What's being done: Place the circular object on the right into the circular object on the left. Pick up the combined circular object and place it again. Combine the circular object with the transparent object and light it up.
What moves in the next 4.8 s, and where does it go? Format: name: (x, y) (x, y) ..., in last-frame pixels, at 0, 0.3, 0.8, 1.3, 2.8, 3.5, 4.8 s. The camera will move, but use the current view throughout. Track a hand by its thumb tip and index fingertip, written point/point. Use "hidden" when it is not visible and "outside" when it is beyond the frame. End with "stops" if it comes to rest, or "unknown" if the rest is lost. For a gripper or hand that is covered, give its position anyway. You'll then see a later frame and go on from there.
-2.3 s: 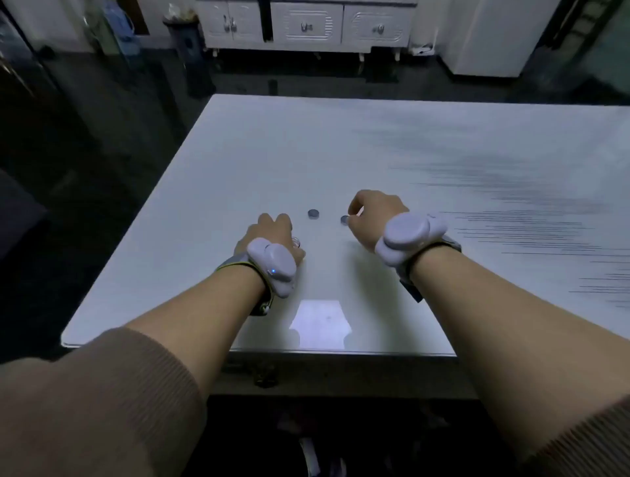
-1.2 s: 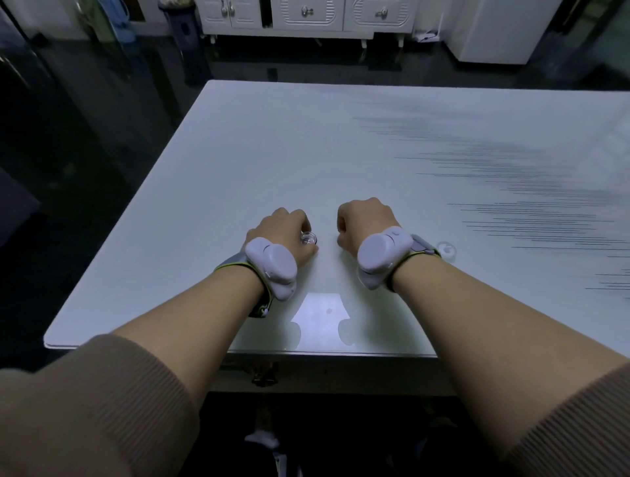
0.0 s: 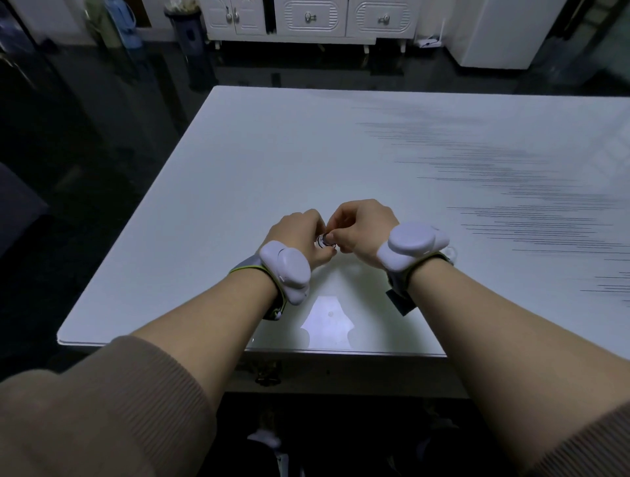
small round light base: (321, 242) (320, 240) (316, 237) (315, 240) (339, 238) (332, 243) (396, 231)
silver button battery: (326, 240) (323, 239) (315, 237) (315, 240) (339, 237) hidden hidden
silver button battery: (347, 214) (347, 214) (347, 214) hidden (354, 227) (334, 240) hidden
left hand: (329, 244)/(320, 232) (330, 242)/(321, 232) (320, 239)/(313, 229) (320, 243)/(313, 232) (346, 240)/(337, 228) (340, 245)/(330, 232) (397, 222)/(393, 216)
right hand: (326, 240)/(328, 236) (323, 239)/(327, 236) (353, 211)/(349, 202) (355, 230)/(341, 228) (353, 227)/(356, 226) (332, 243)/(337, 239) (439, 258)/(429, 240)

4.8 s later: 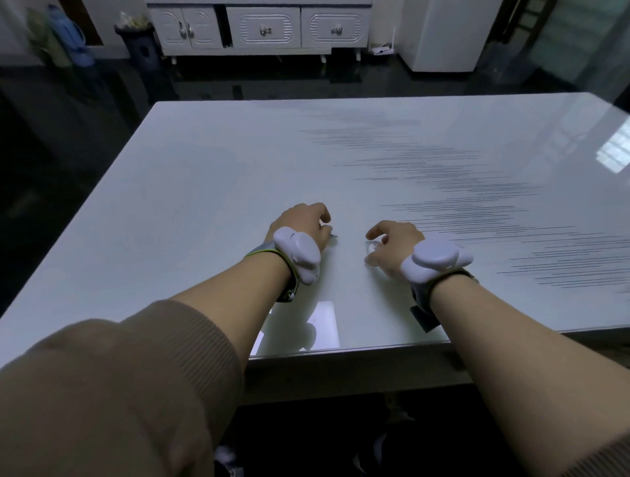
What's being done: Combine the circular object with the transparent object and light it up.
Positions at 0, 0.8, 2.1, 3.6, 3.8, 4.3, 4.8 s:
small round light base: (328, 232) (321, 229) hidden (292, 232) (290, 234) stops
transparent round cover: (373, 248) (351, 226) (317, 236) (297, 232) (296, 235) (294, 239) (295, 240)
left hand: (326, 223)/(325, 218) (313, 220)/(319, 223) (281, 241)/(283, 231) (299, 241)/(297, 228) (298, 243)/(294, 231) (292, 249)/(292, 234) (290, 246)/(289, 233)
right hand: (369, 254)/(361, 239) (348, 229)/(346, 222) (315, 239)/(315, 231) (293, 235)/(289, 232) (290, 231)/(288, 231) (284, 236)/(288, 241) (286, 230)/(291, 247)

